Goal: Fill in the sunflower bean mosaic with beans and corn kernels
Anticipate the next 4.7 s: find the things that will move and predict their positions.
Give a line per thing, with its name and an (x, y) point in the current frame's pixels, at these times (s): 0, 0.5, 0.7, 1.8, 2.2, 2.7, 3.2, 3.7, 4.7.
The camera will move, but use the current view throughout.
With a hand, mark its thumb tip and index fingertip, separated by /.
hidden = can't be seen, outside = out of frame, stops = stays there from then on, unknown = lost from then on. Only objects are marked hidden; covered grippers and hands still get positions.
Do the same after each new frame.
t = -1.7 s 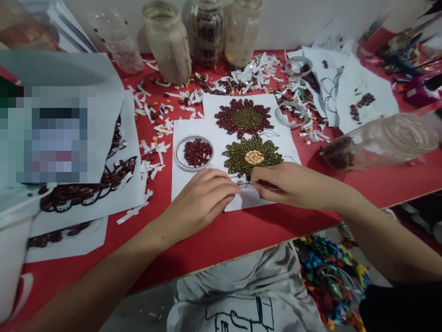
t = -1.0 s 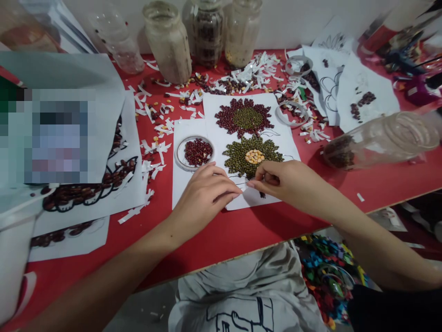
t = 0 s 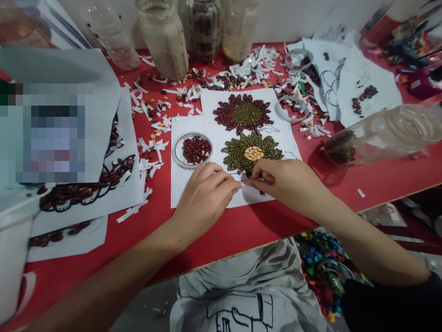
left hand: (237, 187)/(240, 190) (236, 188)/(241, 189) (237, 188)/(242, 189) (234, 191)/(240, 190) (235, 191)/(240, 190) (236, 193)/(238, 193) (237, 192)/(240, 189) (233, 192)/(240, 188) (237, 202)/(247, 192)
right hand: (248, 181)/(256, 181) (248, 181)/(257, 180) (248, 178)/(257, 179) (250, 178)/(259, 180) (250, 178)/(259, 179) (251, 178)/(259, 177) (252, 178)/(259, 178) (252, 177)/(259, 177) (255, 176)/(260, 177)

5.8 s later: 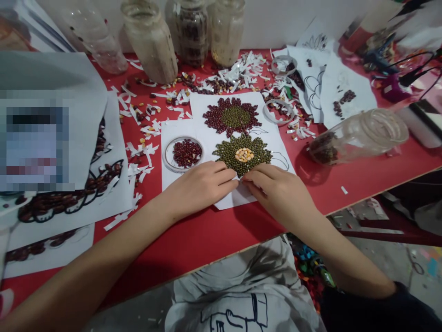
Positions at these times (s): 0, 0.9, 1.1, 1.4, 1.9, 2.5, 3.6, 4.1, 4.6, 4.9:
small white tape strip: (240, 180) (241, 179) (241, 178) (242, 178) (242, 180) (238, 185) (254, 188) (257, 187) (241, 202) (243, 203)
left hand: (231, 184)/(231, 185) (230, 185)/(234, 182) (231, 186)/(234, 183) (230, 185)/(235, 182) (229, 185)/(235, 182) (229, 184)/(230, 185) (225, 193)/(232, 188) (234, 196)/(233, 192) (240, 204)/(236, 211) (239, 206)/(237, 213)
right hand: (249, 181)/(244, 182) (250, 189)/(242, 185) (249, 185)/(243, 183) (249, 188)/(243, 185) (250, 193)/(242, 189) (251, 197)/(239, 192) (263, 194)/(253, 194) (264, 194)/(255, 192) (251, 207)/(240, 203) (249, 211)/(245, 196)

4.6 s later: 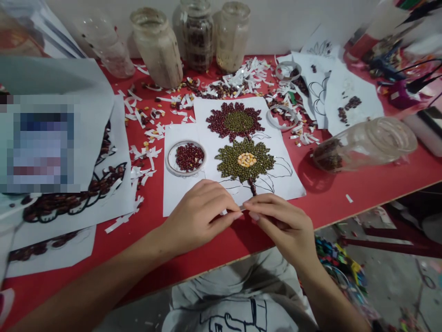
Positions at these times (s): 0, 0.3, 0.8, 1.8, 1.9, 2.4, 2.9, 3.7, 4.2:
small white tape strip: (242, 208) (245, 209) (245, 216) (251, 216) (249, 217) (242, 199) (218, 174) (224, 172) (239, 163)
left hand: (241, 210)/(238, 217) (241, 212)/(238, 219) (240, 214)/(242, 220) (243, 217)/(248, 209) (242, 220)/(247, 215) (229, 197)/(230, 196) (216, 180)/(216, 173) (212, 170)/(209, 168) (222, 183)/(225, 178)
right hand: (253, 214)/(242, 210) (251, 217)/(247, 204) (253, 218)/(258, 194) (257, 220)/(260, 224) (253, 221)/(255, 224) (246, 203)/(247, 205) (225, 181)/(224, 187) (234, 175)/(234, 172) (238, 165)/(242, 167)

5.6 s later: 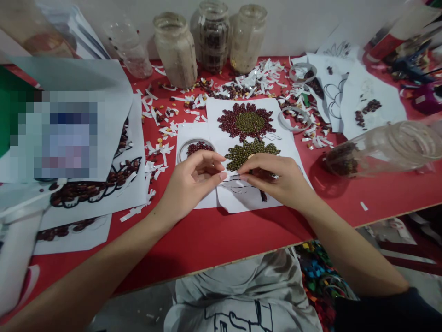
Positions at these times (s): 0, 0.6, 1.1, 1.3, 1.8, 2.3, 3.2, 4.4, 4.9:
small white tape strip: (232, 172) (231, 176) (229, 179) (228, 181) (230, 181) (230, 181) (233, 179) (245, 168) (234, 178)
left hand: (227, 176)/(224, 164) (226, 177)/(226, 173) (217, 175)/(225, 178) (215, 178)/(226, 181) (216, 182)/(224, 188) (214, 181)/(222, 186) (230, 182)/(231, 178) (233, 178)/(231, 173) (232, 178)/(232, 170)
right hand: (242, 177)/(238, 178) (240, 179)/(236, 184) (241, 182)/(237, 187) (242, 183)/(238, 189) (242, 183)/(238, 188) (242, 184)/(238, 189) (239, 186)/(235, 190) (247, 166)/(252, 167) (237, 185)/(237, 183)

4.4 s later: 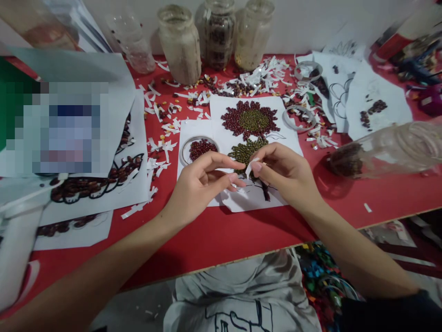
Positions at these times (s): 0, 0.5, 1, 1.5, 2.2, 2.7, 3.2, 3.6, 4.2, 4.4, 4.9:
small white tape strip: (250, 167) (238, 176) (235, 171) (231, 175) (232, 178) stops
left hand: (237, 176)/(236, 171) (236, 177)/(236, 169) (227, 170)/(231, 170) (218, 173)/(228, 175) (217, 179)/(225, 184) (222, 181)/(226, 184) (221, 182)/(220, 186) (224, 183)/(225, 184) (222, 182)/(223, 186) (223, 183)/(225, 185) (224, 183)/(227, 186)
right hand: (252, 164)/(257, 166) (241, 184)/(241, 181) (246, 173)/(239, 174) (245, 175)/(240, 180) (243, 180)/(237, 183) stops

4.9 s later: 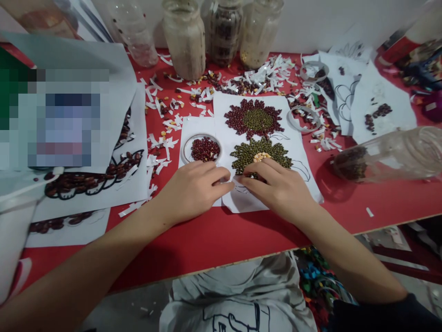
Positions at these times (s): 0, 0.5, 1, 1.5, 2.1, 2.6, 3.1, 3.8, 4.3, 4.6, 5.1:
small white tape strip: (233, 179) (233, 178) (233, 178) (238, 179) (241, 178) (242, 178) (244, 178) (245, 178) hidden hidden hidden
left hand: (226, 183)/(229, 186) (225, 182)/(226, 183) (224, 181)/(224, 183) (227, 185)/(229, 184) (227, 184)/(235, 181) (227, 184)/(234, 181) (229, 182)/(238, 179) (228, 180)/(235, 179) (228, 183)/(236, 181) (228, 182)/(237, 180) (225, 183)/(234, 183)
right hand: (248, 181)/(240, 181) (247, 181)/(239, 180) (248, 180)/(241, 179) (249, 179)/(243, 177) (250, 180)/(244, 179) (250, 180)/(248, 179) stops

